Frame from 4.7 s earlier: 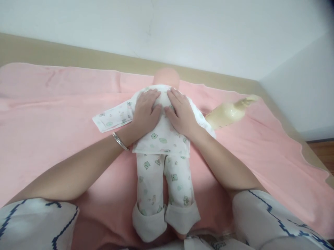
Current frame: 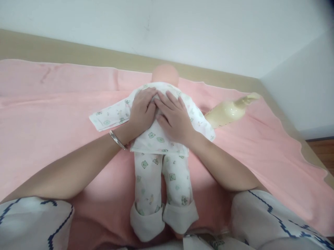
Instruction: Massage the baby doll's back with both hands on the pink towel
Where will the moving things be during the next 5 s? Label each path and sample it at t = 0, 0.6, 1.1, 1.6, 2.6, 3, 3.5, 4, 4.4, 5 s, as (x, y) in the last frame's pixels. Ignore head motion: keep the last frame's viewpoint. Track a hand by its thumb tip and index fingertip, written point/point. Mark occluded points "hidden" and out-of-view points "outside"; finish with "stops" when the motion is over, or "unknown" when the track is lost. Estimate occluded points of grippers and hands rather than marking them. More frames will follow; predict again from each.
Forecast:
left hand: (152, 102)/(159, 93) (152, 102)/(159, 93) (151, 103)/(159, 93) (151, 103)/(158, 93) (151, 103)/(160, 93) (151, 103)/(159, 93) (153, 102)/(159, 93) (155, 101)/(159, 91) (164, 111)/(165, 95) (156, 103)/(159, 92)
right hand: (159, 115)/(153, 100) (163, 111)/(155, 97) (163, 111)/(155, 97) (162, 111)/(155, 97) (162, 111)/(155, 97) (162, 111)/(156, 96) (163, 111)/(166, 95) (160, 114)/(156, 97) (167, 105)/(164, 91) (162, 114)/(160, 100)

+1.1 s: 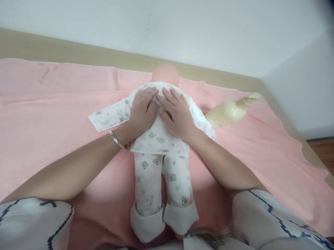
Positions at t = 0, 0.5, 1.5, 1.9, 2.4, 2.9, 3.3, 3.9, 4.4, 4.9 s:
left hand: (151, 103)/(160, 93) (151, 103)/(158, 92) (151, 103)/(160, 93) (151, 103)/(160, 93) (153, 102)/(160, 93) (155, 101)/(159, 90) (164, 111)/(166, 95) (157, 103)/(159, 92) (164, 110)/(169, 95) (160, 109)/(163, 92)
right hand: (163, 111)/(155, 97) (163, 111)/(155, 97) (162, 111)/(155, 97) (163, 111)/(157, 96) (164, 111)/(167, 94) (160, 114)/(156, 97) (167, 105)/(164, 91) (163, 114)/(160, 100) (169, 108)/(159, 96) (167, 112)/(160, 98)

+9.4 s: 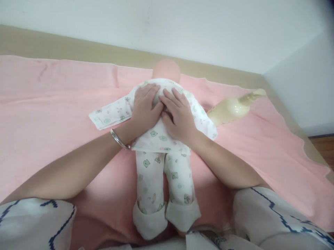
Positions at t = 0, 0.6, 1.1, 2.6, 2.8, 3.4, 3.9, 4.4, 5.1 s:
left hand: (160, 101)/(161, 89) (160, 102)/(161, 88) (162, 100)/(162, 88) (160, 103)/(160, 89) (160, 102)/(161, 89) (159, 102)/(161, 89) (161, 100)/(162, 89) (154, 97)/(160, 90) (155, 101)/(159, 91)
right hand: (165, 112)/(158, 99) (166, 113)/(158, 99) (165, 113)/(158, 99) (165, 113)/(158, 99) (165, 113)/(158, 99) (165, 112)/(157, 96) (169, 104)/(174, 88) (160, 117)/(155, 97) (165, 106)/(167, 89)

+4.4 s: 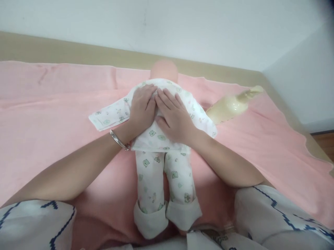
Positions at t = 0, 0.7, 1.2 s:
left hand: (152, 97)/(159, 90) (153, 101)/(157, 91) (154, 104)/(158, 95)
right hand: (159, 117)/(154, 97) (163, 105)/(165, 89) (164, 108)/(165, 94)

